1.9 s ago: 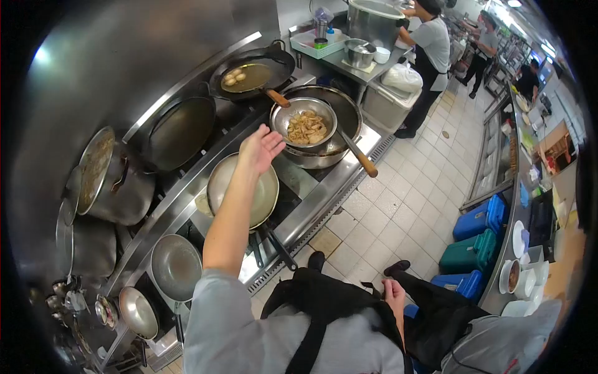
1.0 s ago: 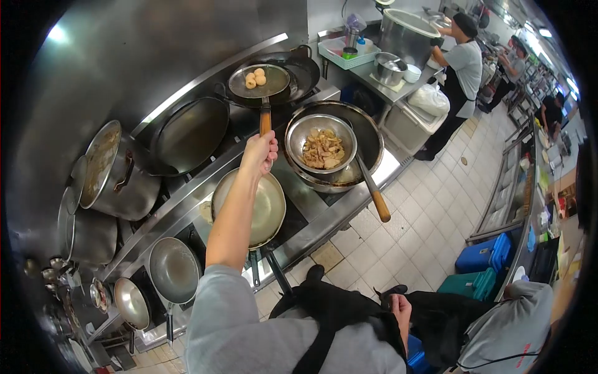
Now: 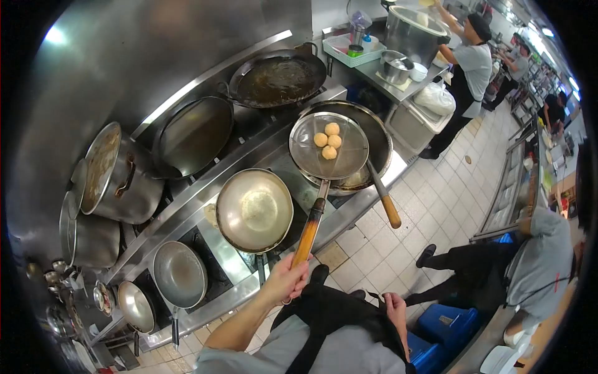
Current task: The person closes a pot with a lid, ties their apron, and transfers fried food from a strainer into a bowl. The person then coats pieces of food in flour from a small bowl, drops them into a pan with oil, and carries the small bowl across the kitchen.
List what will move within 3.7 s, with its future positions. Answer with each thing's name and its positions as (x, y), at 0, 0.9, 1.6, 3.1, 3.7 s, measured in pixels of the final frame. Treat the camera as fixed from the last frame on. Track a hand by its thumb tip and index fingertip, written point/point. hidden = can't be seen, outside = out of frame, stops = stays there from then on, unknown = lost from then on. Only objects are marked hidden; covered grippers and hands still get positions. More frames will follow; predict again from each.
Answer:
left hand: (306, 260)/(311, 254) (401, 276)/(398, 270) (386, 191)/(380, 193) (410, 224)/(410, 223) (513, 277)/(513, 275)
right hand: (387, 292)/(383, 294) (441, 305)/(436, 307) (449, 292)/(446, 295) (463, 314)/(459, 315) (469, 345)/(465, 345)

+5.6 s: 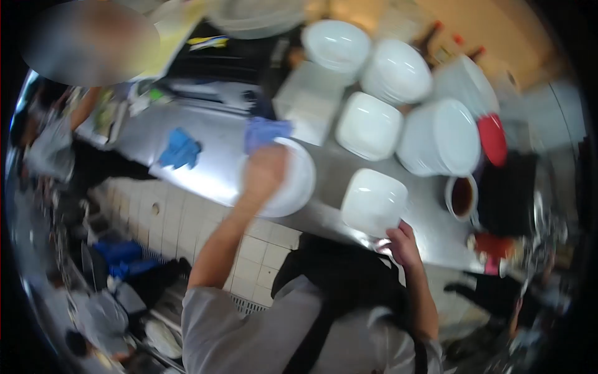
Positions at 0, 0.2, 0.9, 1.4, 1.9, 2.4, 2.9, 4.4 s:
white square bowl: (374, 203) (373, 205) (366, 207) (369, 212) (347, 221) (314, 316) (291, 348) outside
purple cloth: (266, 133) (269, 131) (371, 225) (226, 127) stops
left hand: (284, 157)/(285, 149) (265, 132)/(252, 115) (359, 230)/(368, 223) (209, 151)/(203, 121) (327, 312)/(320, 302) outside outside outside
right hand: (389, 229)/(380, 217) (388, 229)/(382, 218) (381, 235)/(374, 225) (386, 233)/(379, 218) (379, 249)/(365, 245) (348, 350)/(336, 349) outside outside

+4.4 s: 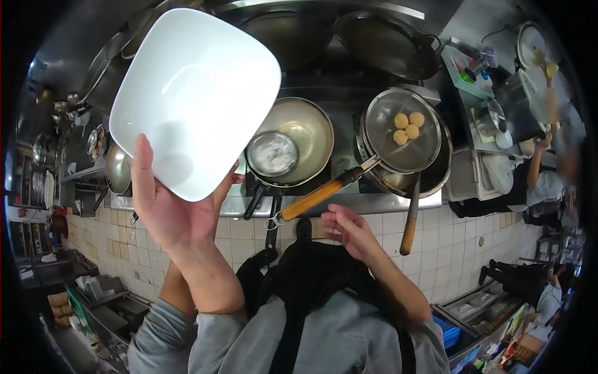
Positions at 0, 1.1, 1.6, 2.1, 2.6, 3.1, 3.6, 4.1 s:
mesh strainer with wooden handle: (401, 133) (409, 140) (411, 109) (394, 88) (444, 105) (494, 151) (513, 261) (468, 352)
white square bowl: (194, 103) (273, 148) (352, 116) (358, 98) (381, 91) (458, 176) (488, 268) (489, 306)
four golden fried balls: (407, 128) (411, 134) (413, 97) (344, 106) (365, 104) (426, 161) (462, 247) (477, 288)
left hand: (136, 144)/(172, 109) (240, 149)/(247, 138) (319, 106)/(321, 104) (336, 87)/(338, 89) (349, 77)/(354, 80) (431, 145)/(428, 146) (479, 238)/(474, 236) (495, 282)/(488, 285)
right hand: (340, 211)/(330, 205) (412, 238)/(403, 234) (447, 247)/(439, 239) (444, 212)/(437, 206) (445, 231)/(439, 224) (457, 300)/(458, 290) (459, 351)/(459, 343) outside

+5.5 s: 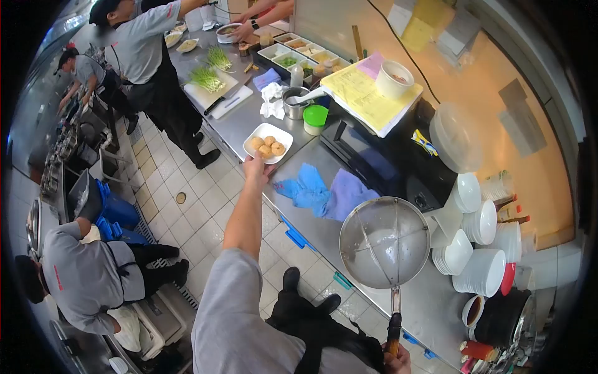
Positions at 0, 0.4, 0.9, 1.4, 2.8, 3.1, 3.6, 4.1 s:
mesh strainer with wooden handle: (385, 244) (358, 224) (279, 333) outside hidden hidden hidden hidden
four golden fried balls: (266, 147) (271, 134) (271, 134) hidden hidden hidden hidden hidden
left hand: (260, 149)/(256, 149) (243, 194)/(227, 191) outside outside unknown
right hand: (385, 352)/(382, 347) (393, 335)/(385, 329) (387, 348)/(380, 342) outside unknown

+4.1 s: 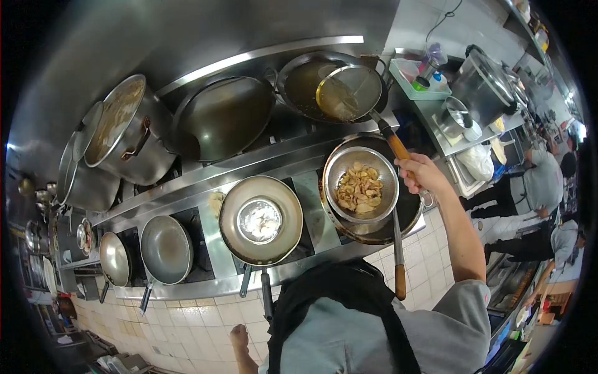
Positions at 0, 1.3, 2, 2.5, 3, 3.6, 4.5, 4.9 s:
mesh strainer with wooden handle: (350, 93) (377, 65) (324, 80) (324, 75) (374, 68) (332, 94) (367, 52) (358, 71)
left hand: (243, 325)/(245, 325) (250, 329)/(248, 327) (256, 332)/(256, 331) (256, 325)/(257, 325) (254, 326)/(255, 325) stops
right hand: (402, 160)/(399, 162) (409, 137)/(410, 140) (372, 152)/(368, 149) (391, 159)/(387, 157) (417, 144)/(419, 147) (397, 151)/(391, 154) (407, 130)/(407, 133) (394, 141)/(393, 144)

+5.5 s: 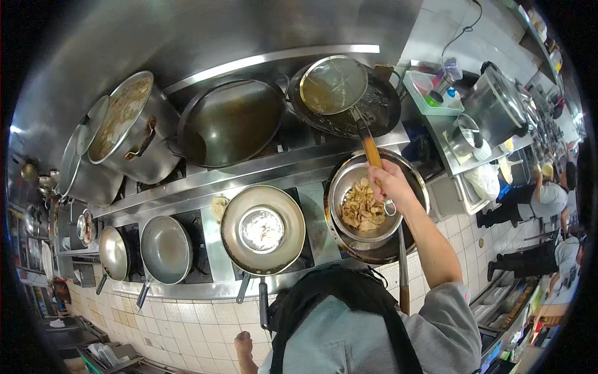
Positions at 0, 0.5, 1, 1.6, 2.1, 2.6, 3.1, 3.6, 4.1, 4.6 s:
mesh strainer with wooden handle: (335, 86) (330, 86) (388, 76) (357, 106) (335, 83) (390, 69) (354, 95) (336, 96) (396, 126) (451, 185)
left hand: (248, 330)/(249, 330) (247, 328)/(248, 328) (247, 325)/(246, 324) (243, 324)/(245, 328) (247, 331)/(246, 333) (245, 327)/(245, 328) (243, 328)/(245, 328) (229, 331)/(230, 330) (217, 301)/(215, 292) (347, 214)/(329, 210)
right hand: (371, 165)/(369, 166) (386, 173)/(380, 169) (428, 162)/(429, 162) (424, 178)/(417, 178) (381, 148)/(374, 150) (426, 155)/(426, 156) (396, 170)/(395, 174) (391, 178)/(384, 176) (430, 232)/(421, 224) (441, 300)/(439, 297)

